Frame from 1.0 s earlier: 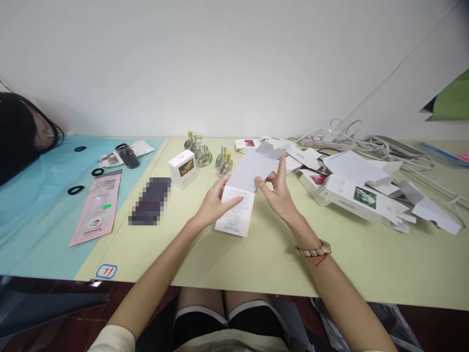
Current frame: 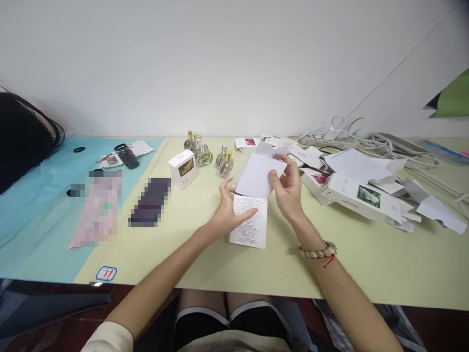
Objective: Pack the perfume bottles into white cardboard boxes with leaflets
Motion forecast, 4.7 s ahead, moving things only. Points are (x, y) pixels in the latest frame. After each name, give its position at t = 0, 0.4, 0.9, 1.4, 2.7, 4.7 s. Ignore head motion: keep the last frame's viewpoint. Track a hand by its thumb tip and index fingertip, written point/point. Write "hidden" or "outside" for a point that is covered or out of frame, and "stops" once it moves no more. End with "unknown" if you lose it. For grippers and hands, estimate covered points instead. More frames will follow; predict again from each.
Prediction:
white perfume box with yellow picture: (249, 222) (249, 224) (244, 208) (241, 197) (238, 189) (207, 201)
white cardboard insert: (260, 173) (261, 174) (259, 171) (246, 175) (239, 170) hidden
left hand: (257, 211)/(233, 177) (258, 213)/(237, 178) (251, 206)/(236, 173) (242, 200)/(229, 175) (235, 193)/(231, 183) (203, 170)/(235, 183)
right hand: (273, 172)/(277, 156) (273, 173)/(292, 146) (266, 179)/(282, 150) (260, 184)/(258, 172) (246, 192)/(248, 179) (234, 195)/(240, 175)

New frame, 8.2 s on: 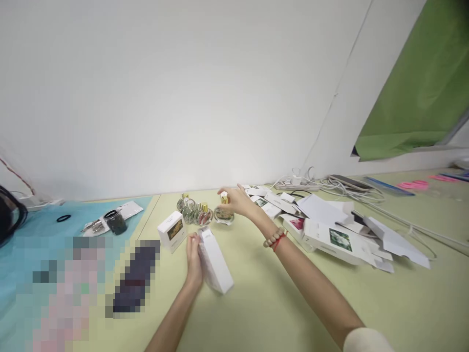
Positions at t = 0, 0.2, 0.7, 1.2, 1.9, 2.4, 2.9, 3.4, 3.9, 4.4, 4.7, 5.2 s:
white perfume box with yellow picture: hidden (214, 251) (226, 262) (228, 275) (227, 260) (229, 258) (228, 258) (225, 257) stops
round glass perfume bottle with gold cap: (224, 210) (242, 229) (245, 229) (235, 237) (230, 246) (229, 249) (228, 254) (223, 251) (224, 248) (224, 248) hidden hidden
right hand: (219, 206)/(219, 195) (235, 223)/(234, 213) (240, 238)/(241, 224) (238, 228)/(241, 213) (230, 243)/(231, 226) (226, 248)/(226, 242) (228, 249)/(230, 245) (234, 242)/(233, 235) (233, 238)/(231, 232) (236, 239)/(231, 236) (240, 235)/(235, 235) (242, 239)/(236, 238)

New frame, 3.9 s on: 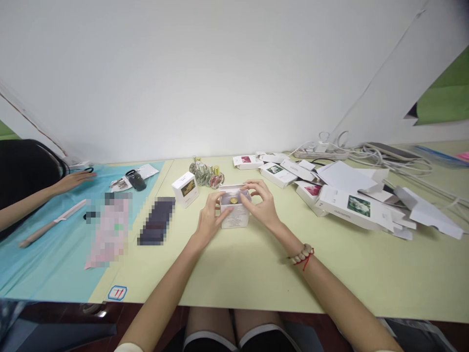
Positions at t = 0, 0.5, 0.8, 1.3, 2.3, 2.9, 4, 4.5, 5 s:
left hand: (231, 209)/(225, 194) (223, 203)/(226, 199) (217, 201)/(225, 203) (223, 204)/(227, 201) (237, 213)/(227, 199) (233, 209)/(230, 202) (231, 210)/(230, 207) (231, 210)/(232, 202) (231, 210)/(230, 201)
right hand: (243, 197)/(241, 191) (246, 198)/(241, 195) (250, 194)/(245, 194) (252, 197)/(246, 196) (243, 192)/(240, 189) (242, 198)/(236, 195) (239, 205)/(233, 200) (240, 205)/(233, 201) (242, 203)/(234, 201)

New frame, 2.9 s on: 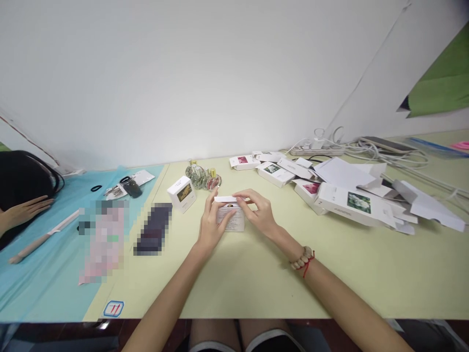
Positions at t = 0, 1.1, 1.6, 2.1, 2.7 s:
right hand: (239, 201)/(233, 199) (237, 209)/(231, 204) (239, 209)/(231, 205) (240, 206)/(232, 204) (241, 208)/(234, 210)

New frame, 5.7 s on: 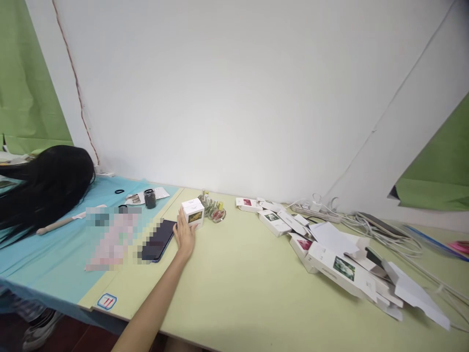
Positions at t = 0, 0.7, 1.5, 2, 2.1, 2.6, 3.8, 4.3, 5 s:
white cardboard insert: (333, 238) (333, 238) (333, 238) (333, 238) (333, 238) (333, 238) (310, 242) (308, 243) (269, 224)
white perfume box with green picture: (340, 270) (340, 270) (340, 270) (342, 271) (340, 270) (302, 243) (288, 243) stops
left hand: (194, 224)/(181, 210) (204, 227)/(202, 218) (231, 260)/(235, 267) (229, 255)/(233, 262) (224, 249)/(228, 255) (226, 251)/(230, 257) (226, 251)/(230, 255) (226, 251)/(231, 256) (226, 235)/(230, 235)

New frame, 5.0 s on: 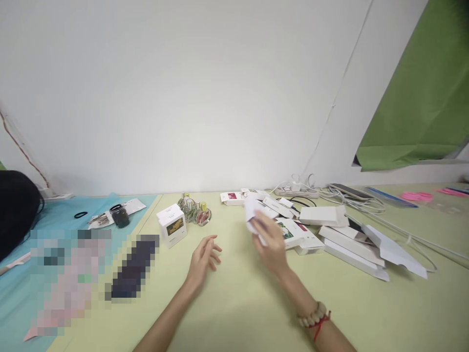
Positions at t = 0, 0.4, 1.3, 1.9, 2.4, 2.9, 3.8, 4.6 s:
white cardboard insert: (256, 217) (213, 249) (213, 239) (221, 260) (228, 267) (229, 270) (214, 258) (211, 258)
white perfume box with green picture: (286, 233) (286, 233) (286, 233) (286, 233) (286, 233) (286, 233) (286, 233) (239, 244)
left hand: (212, 241)/(218, 238) (207, 238)/(207, 233) (211, 241)/(207, 226) (214, 242)/(219, 242) (214, 241)/(227, 248) (214, 244)/(215, 234) (206, 238)/(209, 239) (207, 241)/(211, 238)
right hand: (257, 234)/(250, 220) (220, 265)/(216, 246) (224, 257)/(220, 237) (230, 249)/(229, 228) (230, 246)/(229, 234) (229, 244)/(226, 242) (232, 253)/(221, 234) (236, 242)/(238, 232)

